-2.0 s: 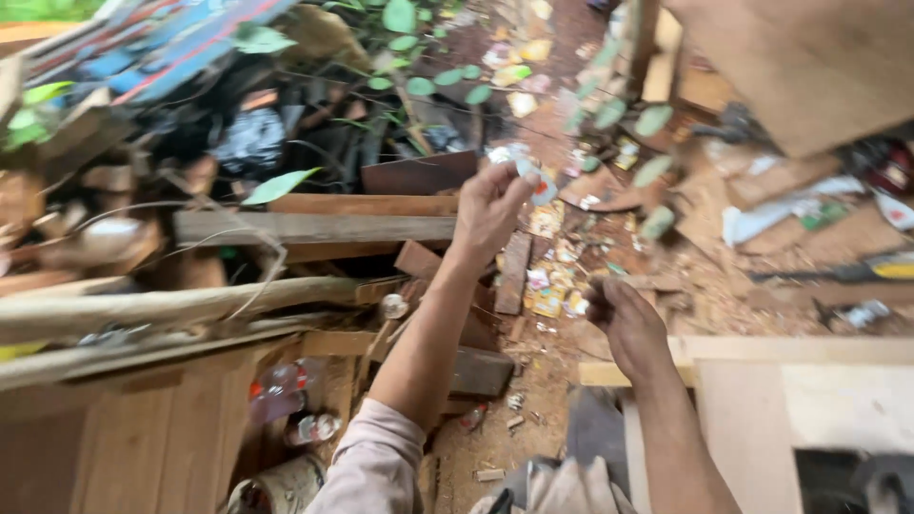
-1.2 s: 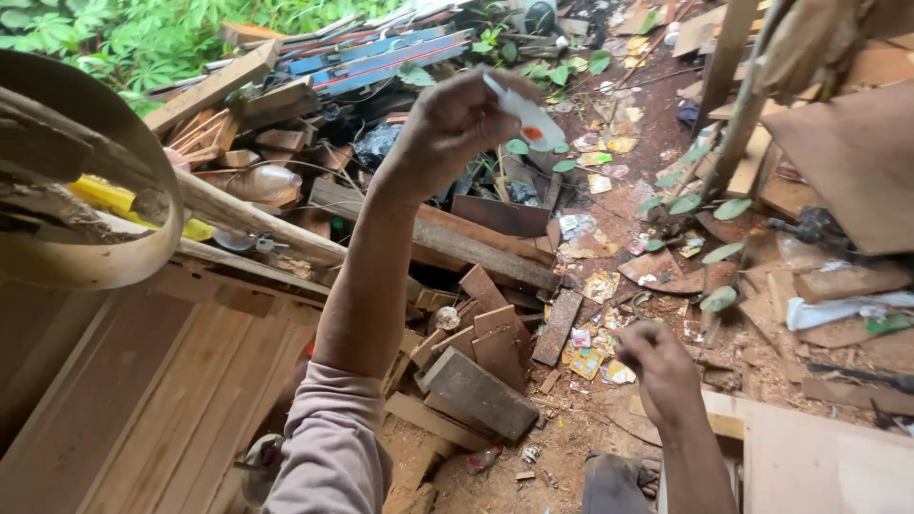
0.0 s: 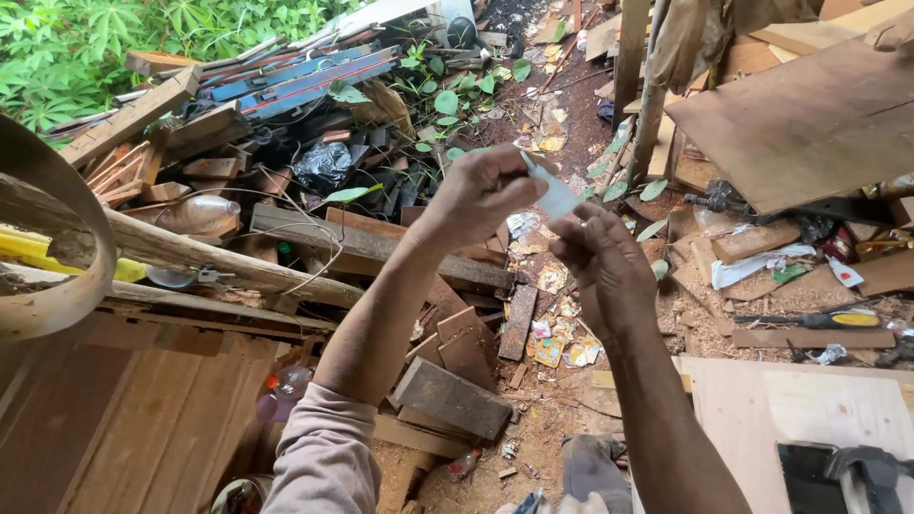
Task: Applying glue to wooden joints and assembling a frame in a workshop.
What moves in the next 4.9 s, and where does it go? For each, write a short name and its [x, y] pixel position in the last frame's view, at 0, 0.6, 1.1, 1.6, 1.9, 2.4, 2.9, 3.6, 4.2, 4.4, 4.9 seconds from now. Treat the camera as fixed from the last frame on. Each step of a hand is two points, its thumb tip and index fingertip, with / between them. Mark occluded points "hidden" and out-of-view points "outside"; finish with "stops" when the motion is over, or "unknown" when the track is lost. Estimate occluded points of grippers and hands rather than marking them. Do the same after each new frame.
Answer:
small white glue bottle: [553, 193] [554, 138] [555, 93] [733, 394] [800, 428] [884, 408] [870, 392] [865, 385] [871, 387] [869, 384] [865, 382]
left hand: [542, 182]/[548, 180] outside [540, 102]/[523, 117] [724, 392]/[727, 386] [777, 420]/[775, 397] [727, 354]/[728, 348] stops
right hand: [597, 222]/[583, 212] [609, 358]/[606, 365] [615, 334]/[614, 340] [750, 410]/[737, 401] [820, 432]/[803, 424] [900, 406]/[895, 410] [879, 384]/[874, 393] [871, 379]/[868, 391] [875, 379]/[873, 393] [871, 374]/[872, 390] [867, 372]/[867, 390]

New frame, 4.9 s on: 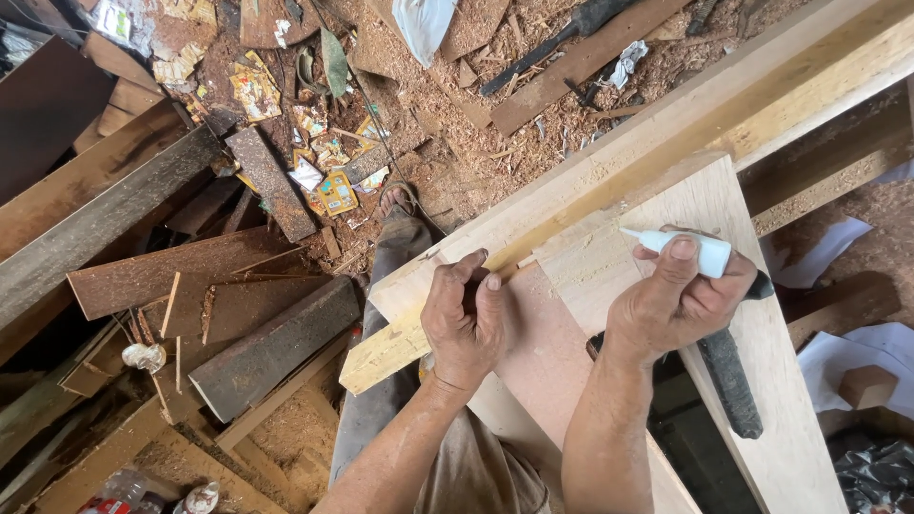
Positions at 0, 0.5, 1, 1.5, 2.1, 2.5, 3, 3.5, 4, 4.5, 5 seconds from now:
small white glue bottle: [688, 250] [693, 249] [718, 243] [715, 252] [703, 246] [701, 243] [684, 248] [675, 252] [672, 253] [668, 247] [665, 245]
left hand: [490, 278]/[477, 254] [496, 280]/[480, 253] [700, 234]/[724, 192] [701, 259]/[735, 225] [695, 250]/[720, 228] [689, 225]/[727, 215] [653, 187]/[684, 194] [591, 120]/[595, 149] [594, 113]/[607, 127] stops
right hand: [691, 242]/[691, 250] [696, 243]/[703, 248] [710, 249]/[715, 226] [699, 254]/[709, 238] [688, 249]/[695, 230] [683, 251]/[691, 238] [673, 246]/[667, 258] [660, 251]/[659, 234] [657, 251]/[656, 238] [659, 245]/[662, 244] [657, 247]/[656, 253]

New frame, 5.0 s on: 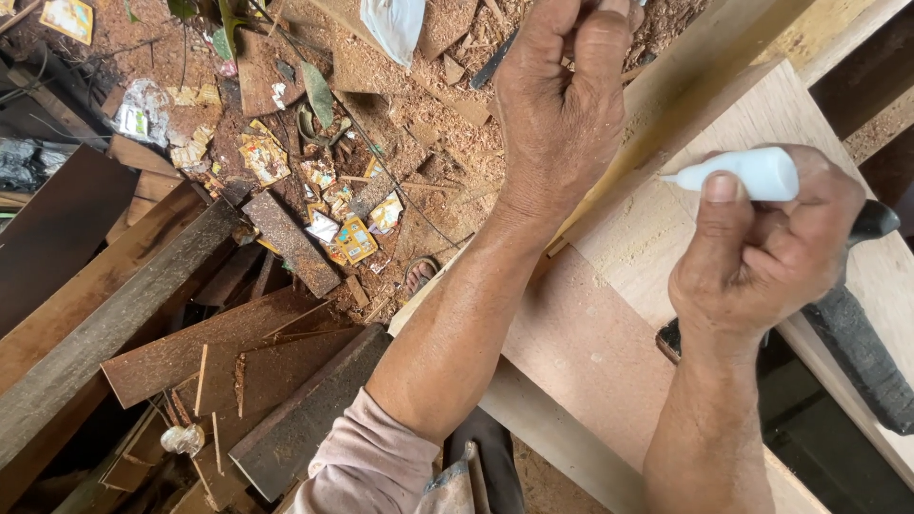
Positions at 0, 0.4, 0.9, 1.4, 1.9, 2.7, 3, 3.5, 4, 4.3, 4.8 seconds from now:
small white glue bottle: [738, 174] [747, 175] [742, 177] [740, 175] [744, 174] [765, 179] [754, 171] [754, 178] [754, 196] [741, 181] [734, 181]
left hand: [606, 3]/[626, 22] [608, 6]/[632, 24] [606, 12]/[629, 22] [612, 7]/[637, 19] [610, 9]/[635, 23] [612, 6]/[636, 21] [608, 11]/[632, 21] [609, 8]/[633, 22] [609, 6]/[636, 11] [609, 6]/outside [613, 4]/outside
right hand: [729, 175]/[727, 192] [731, 176]/[728, 177] [735, 175]/[741, 182] [731, 176]/[732, 182] [731, 175]/[729, 176] [742, 173]/[731, 172] [746, 178]/[744, 181] [733, 176]/[744, 170] [728, 193]/[728, 179] [737, 187]/[756, 175] [734, 192]/[768, 178]

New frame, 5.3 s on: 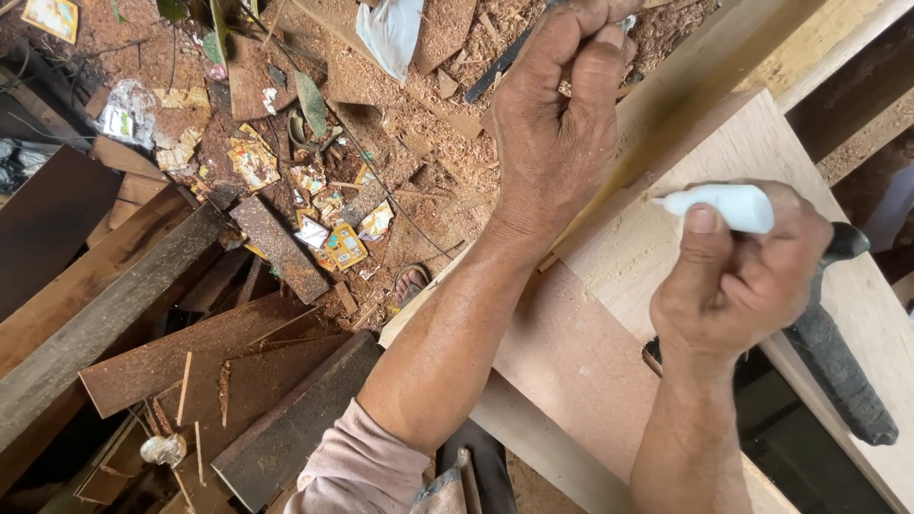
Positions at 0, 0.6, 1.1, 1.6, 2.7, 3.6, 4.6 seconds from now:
small white glue bottle: [720, 206] [754, 216] [745, 211] [743, 210] [745, 215] [753, 224] [719, 210]
right hand: [726, 215]/[753, 202] [727, 217]/[756, 208] [722, 213]/[748, 204] [722, 216]/[713, 215] [722, 216]/[762, 211] [721, 219]/[769, 212] [712, 213]/[737, 204]

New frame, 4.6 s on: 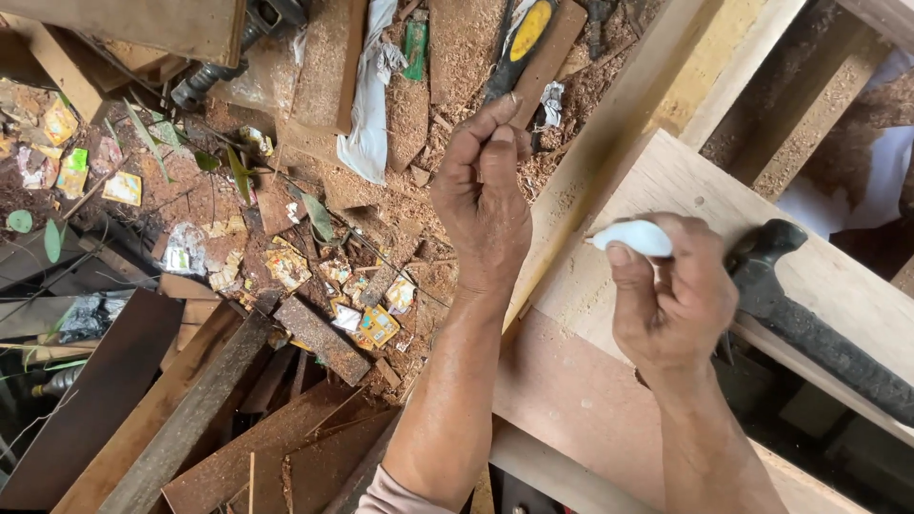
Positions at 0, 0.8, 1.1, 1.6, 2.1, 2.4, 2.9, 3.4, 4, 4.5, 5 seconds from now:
small white glue bottle: [634, 238] [647, 233] [662, 239] [639, 236] [640, 234] [652, 241] [662, 251] [631, 233] [634, 231] [658, 239] [662, 234]
right hand: [628, 243]/[649, 230] [632, 242]/[652, 227] [644, 242]/[668, 227] [639, 246]/[671, 235] [644, 240]/[671, 233] [634, 237]/[658, 232] [632, 249]/[666, 233] [637, 245]/[668, 237] [630, 239]/[657, 228] [643, 244]/[673, 225] [641, 240]/[662, 226]

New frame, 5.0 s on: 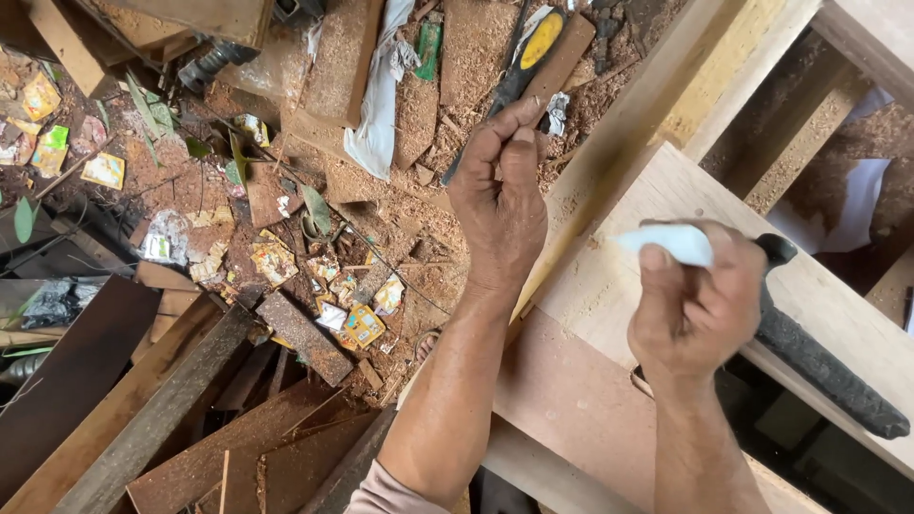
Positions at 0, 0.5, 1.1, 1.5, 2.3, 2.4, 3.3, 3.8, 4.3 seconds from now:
small white glue bottle: [668, 243] [643, 246] [658, 242] [664, 242] [673, 259] [656, 241] [660, 249] [664, 248] [653, 244]
left hand: [518, 139]/[532, 105] [516, 137]/[526, 105] [514, 140]/[523, 105] [499, 134]/[503, 98] [448, 139]/[431, 94] [449, 137]/[433, 91] [455, 138]/[435, 97] stops

